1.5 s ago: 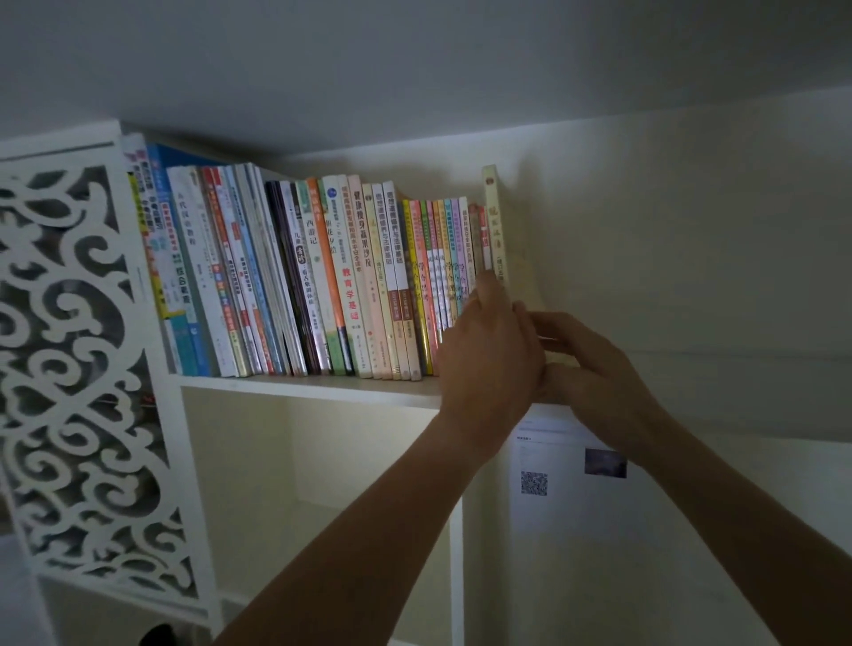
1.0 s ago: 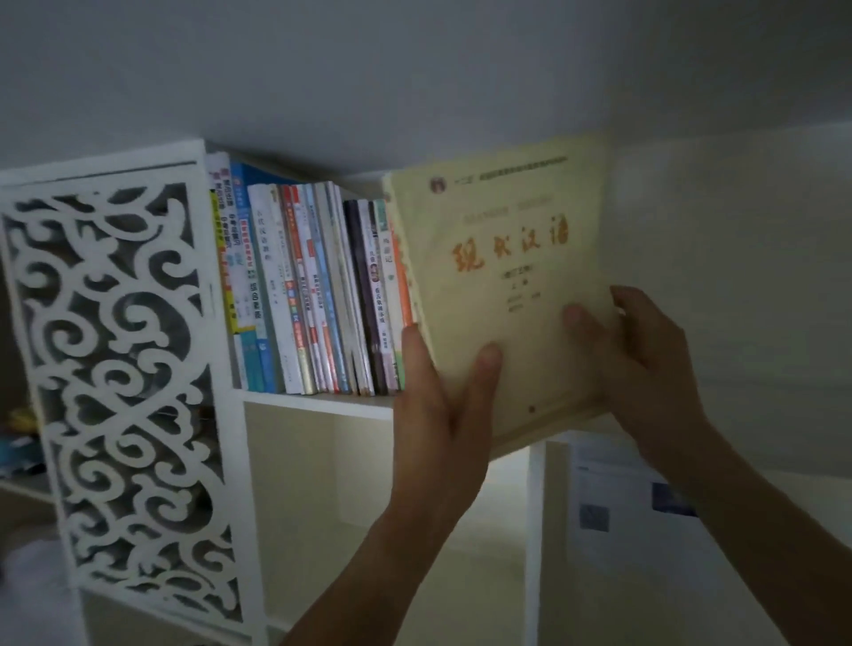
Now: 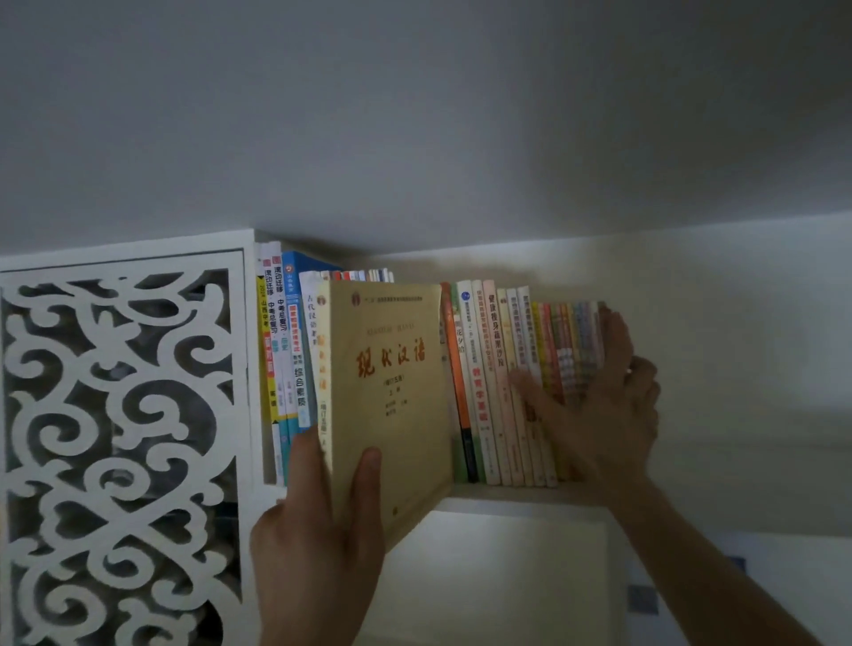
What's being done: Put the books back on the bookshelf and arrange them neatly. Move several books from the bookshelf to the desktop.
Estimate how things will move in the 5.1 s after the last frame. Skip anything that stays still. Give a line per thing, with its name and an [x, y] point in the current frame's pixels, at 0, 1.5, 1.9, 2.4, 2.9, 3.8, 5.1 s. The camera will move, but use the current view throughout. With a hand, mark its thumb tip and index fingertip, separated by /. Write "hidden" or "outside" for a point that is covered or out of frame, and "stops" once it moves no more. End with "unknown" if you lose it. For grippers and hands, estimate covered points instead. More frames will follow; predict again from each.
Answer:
cream Modern Chinese textbook: [386, 406] [538, 359] [530, 387] [543, 396] [543, 396] hidden hidden
bunch of thin colorful books: [570, 366] [655, 382] [605, 376] [590, 383] [610, 439] hidden hidden
left hand: [385, 452]/[339, 426] [620, 407]/[558, 352] [583, 439]/[548, 348] [577, 457]/[544, 387] outside outside outside
right hand: [515, 375]/[620, 316] [612, 410]/[739, 318] [567, 404]/[666, 320] [559, 445]/[650, 361] outside outside outside

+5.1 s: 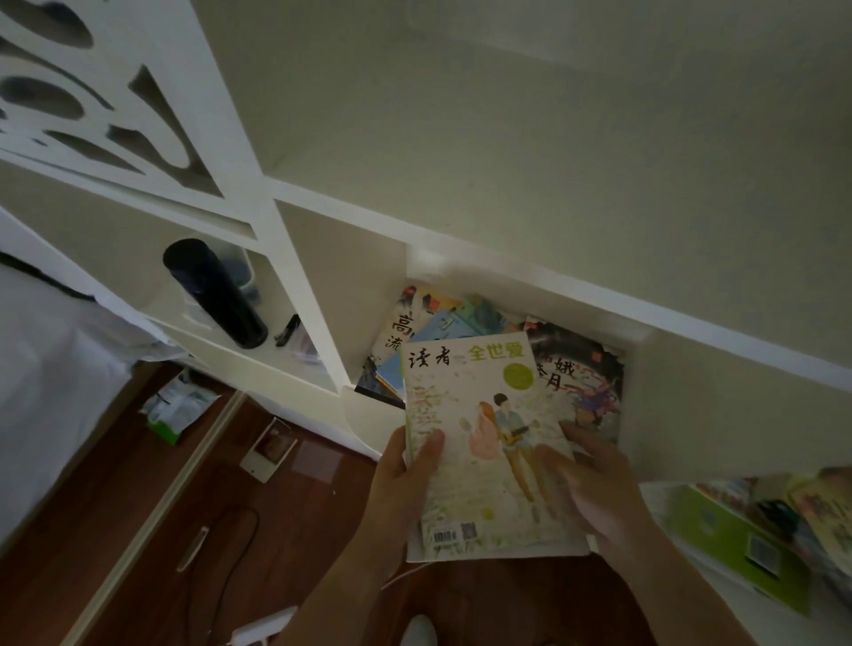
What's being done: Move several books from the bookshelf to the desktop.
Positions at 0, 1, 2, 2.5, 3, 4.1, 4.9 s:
stack of Reader magazines with couple on cover: [490, 446] [503, 497] [398, 548] [400, 553] outside hidden outside
dark Chang'e picture booklets: [579, 380] [579, 380] [504, 357] [511, 347] [496, 544] outside outside
left hand: [439, 432]/[444, 429] [445, 477]/[436, 459] [349, 531]/[339, 509] [347, 535]/[338, 513] [413, 602]/[409, 574] outside outside
right hand: [537, 447]/[544, 431] [559, 481]/[548, 465] [539, 396]/[532, 375] [534, 394]/[539, 380] outside/[509, 581] outside outside

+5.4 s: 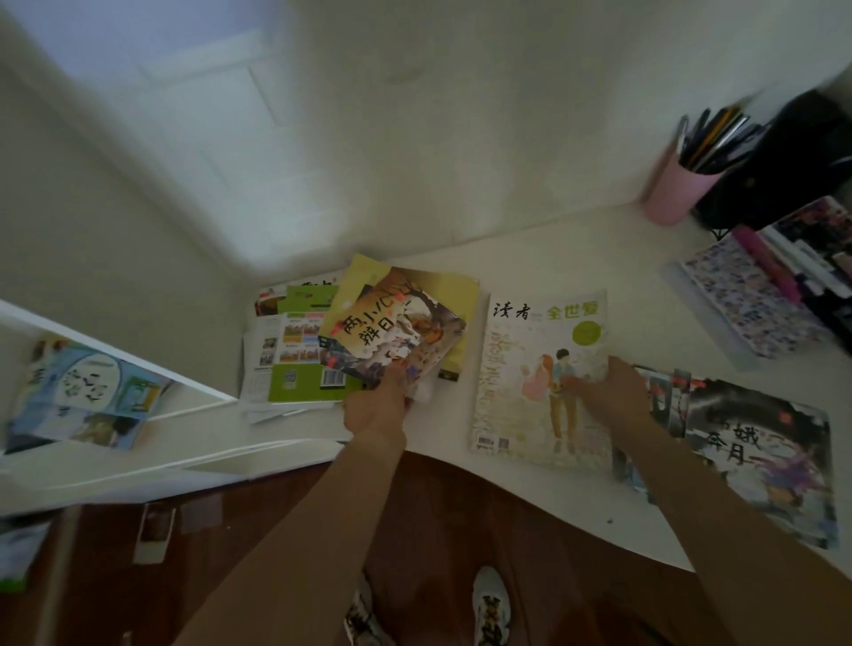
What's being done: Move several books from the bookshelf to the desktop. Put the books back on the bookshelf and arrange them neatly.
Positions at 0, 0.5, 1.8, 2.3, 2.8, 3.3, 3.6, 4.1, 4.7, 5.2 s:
stack of Reader magazines with couple on cover: [543, 380] [558, 351] [558, 351] [558, 351] [558, 351] [558, 351] [558, 351] hidden hidden hidden
orange-brown picture booklets: [394, 333] [492, 378] [746, 451] [746, 451] [746, 451] [746, 451] [746, 451] hidden hidden hidden
pair of olive textbooks with dark spines: [433, 290] [433, 290] [393, 316] [407, 321] [503, 334] [556, 362] [545, 346] outside hidden hidden
left hand: [398, 355]/[378, 386] [438, 409]/[438, 378] [433, 353]/[413, 373] [420, 327]/[393, 314] [449, 381]/[443, 342] [513, 387]/[510, 348] [527, 388]/[510, 346] unknown
right hand: [561, 372]/[584, 368] [505, 383]/[513, 371] [561, 387]/[575, 365] [517, 343]/[526, 344] [506, 315]/[504, 297] [588, 385]/[604, 337] [577, 380]/[588, 340] unknown

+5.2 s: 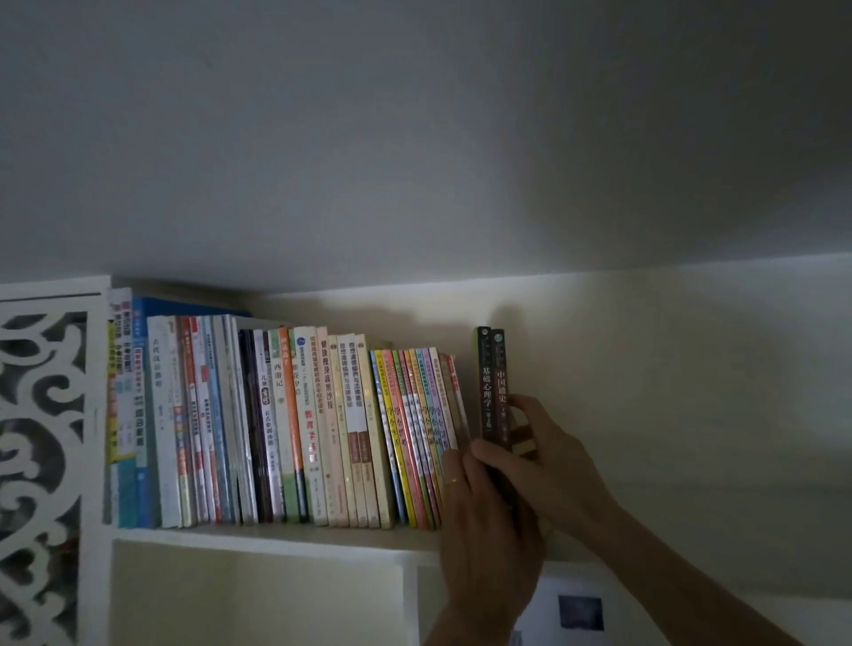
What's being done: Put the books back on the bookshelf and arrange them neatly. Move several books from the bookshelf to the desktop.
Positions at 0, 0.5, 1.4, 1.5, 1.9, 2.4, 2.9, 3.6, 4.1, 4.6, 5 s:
bunch of thin colorful books: [419, 433] [419, 433] [418, 418] [417, 418] [450, 413] [538, 415] [462, 415] [432, 417] [439, 434] hidden hidden
pair of olive textbooks with dark spines: [494, 406] [501, 407] [255, 387] [240, 392] [276, 404] [387, 403] [398, 413] [385, 409] [391, 424] hidden hidden
left hand: [512, 482]/[482, 441] [537, 488]/[498, 453] [271, 482]/[222, 457] [265, 495]/[206, 462] [295, 506]/[236, 464] [418, 466]/[383, 440] [423, 484]/[393, 416] [406, 499]/[393, 416] [433, 579]/[410, 502] outside outside
right hand: [468, 438]/[491, 393] [488, 453]/[504, 405] [387, 485]/[463, 400] [382, 480]/[465, 394] [416, 465]/[505, 401] [493, 450]/[599, 408] [412, 463]/[509, 392] [401, 446]/[479, 373] [435, 543]/[490, 468] outside outside

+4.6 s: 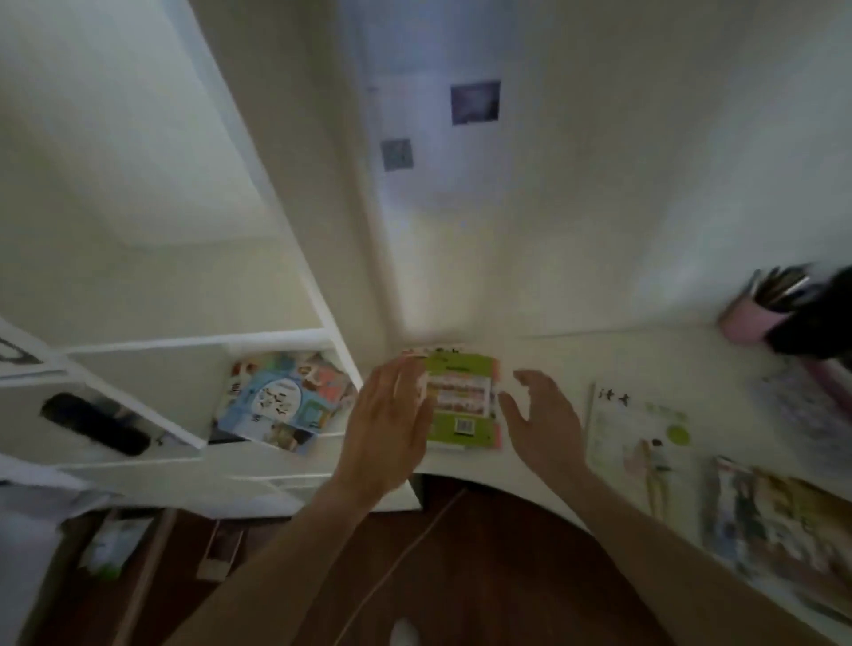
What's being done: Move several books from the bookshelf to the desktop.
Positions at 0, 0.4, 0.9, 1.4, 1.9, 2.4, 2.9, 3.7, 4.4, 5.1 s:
dark Chang'e picture booklets: [726, 506] [726, 506] [726, 506] [726, 506] [726, 506] [726, 506] [726, 506] [726, 506] outside outside
orange-brown picture booklets: [796, 539] [796, 539] [796, 539] [796, 539] [796, 539] [796, 539] [796, 539] [796, 539] [808, 520] [782, 548]
green paperback with thumbnail panel: [459, 400] [459, 400] [509, 403] [502, 405] [493, 401] [497, 403] stops
gray Jingwei picture booklets with white backs: hidden [410, 393] [438, 402] [436, 403] [436, 387] [540, 399] [663, 480] [836, 532] outside outside
left hand: [428, 395]/[420, 370] [433, 423]/[413, 406] [442, 422]/[420, 401] [430, 425]/[406, 404] [421, 395]/[411, 377] [564, 460]/[551, 424] [620, 479]/[617, 459] [780, 521]/[714, 489] [844, 552]/[805, 497] [791, 555]/[779, 517]
right hand: [503, 391]/[514, 375] [481, 407]/[506, 412] [524, 426]/[544, 421] [511, 427]/[525, 418] [513, 428]/[519, 416] [549, 414]/[548, 413] [674, 478]/[683, 477] [844, 553]/outside outside outside

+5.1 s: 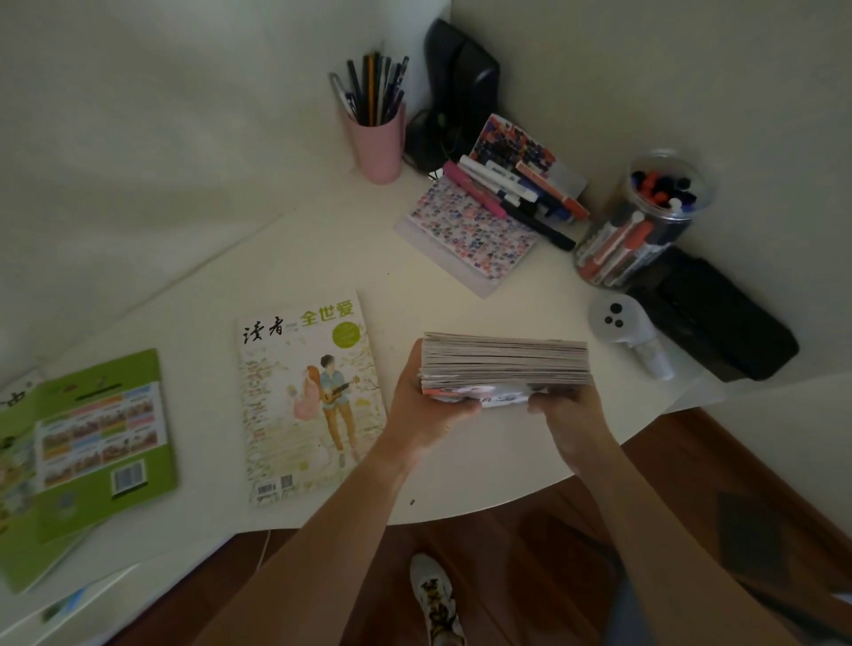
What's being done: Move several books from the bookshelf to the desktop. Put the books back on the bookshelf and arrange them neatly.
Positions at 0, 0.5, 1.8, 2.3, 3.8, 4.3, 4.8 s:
green paperback with thumbnail panel: [104, 442] [104, 442] [69, 463] [50, 415] [62, 408] [77, 394] hidden
gray Jingwei picture booklets with white backs: [503, 386] [492, 377] hidden hidden [414, 399] [414, 399] hidden
green paperback with small cover pictures: [19, 493] [19, 493] outside [4, 429] [60, 415] [76, 402] hidden
pink idiom storybook: hidden hidden hidden outside [82, 434] [98, 434] hidden
left hand: [471, 408]/[454, 371] [498, 398]/[454, 394] outside [22, 501]/[19, 457] [36, 487]/outside [54, 487]/outside unknown
right hand: [531, 412]/[524, 358] [523, 390]/[526, 378] [86, 487]/[107, 427] outside/[20, 447] [77, 448]/[61, 414] [102, 462]/[67, 432] unknown

